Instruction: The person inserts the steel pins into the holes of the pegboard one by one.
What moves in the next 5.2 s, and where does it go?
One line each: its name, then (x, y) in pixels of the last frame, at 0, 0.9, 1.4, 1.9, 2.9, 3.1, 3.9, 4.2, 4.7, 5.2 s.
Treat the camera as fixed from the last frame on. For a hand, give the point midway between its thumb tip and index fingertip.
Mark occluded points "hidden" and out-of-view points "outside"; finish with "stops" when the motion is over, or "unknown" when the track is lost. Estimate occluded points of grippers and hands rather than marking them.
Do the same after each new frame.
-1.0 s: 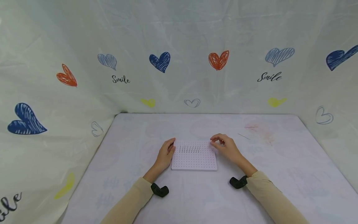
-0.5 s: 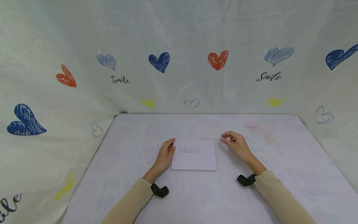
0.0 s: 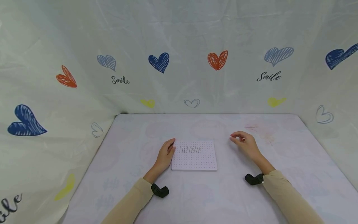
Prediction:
thin steel pin: (243, 136) (243, 136) (243, 136) (242, 136) (242, 137) (242, 137) (243, 132) (242, 131) (241, 135) (229, 139)
right hand: (230, 138) (245, 135) (246, 136) (246, 138) (245, 138) (245, 138) (245, 134) (244, 133) (241, 136) (229, 137)

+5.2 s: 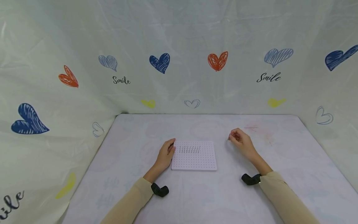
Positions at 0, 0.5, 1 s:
thin steel pin: (228, 139) (213, 144) (203, 149)
right hand: (229, 137) (214, 143) (203, 149)

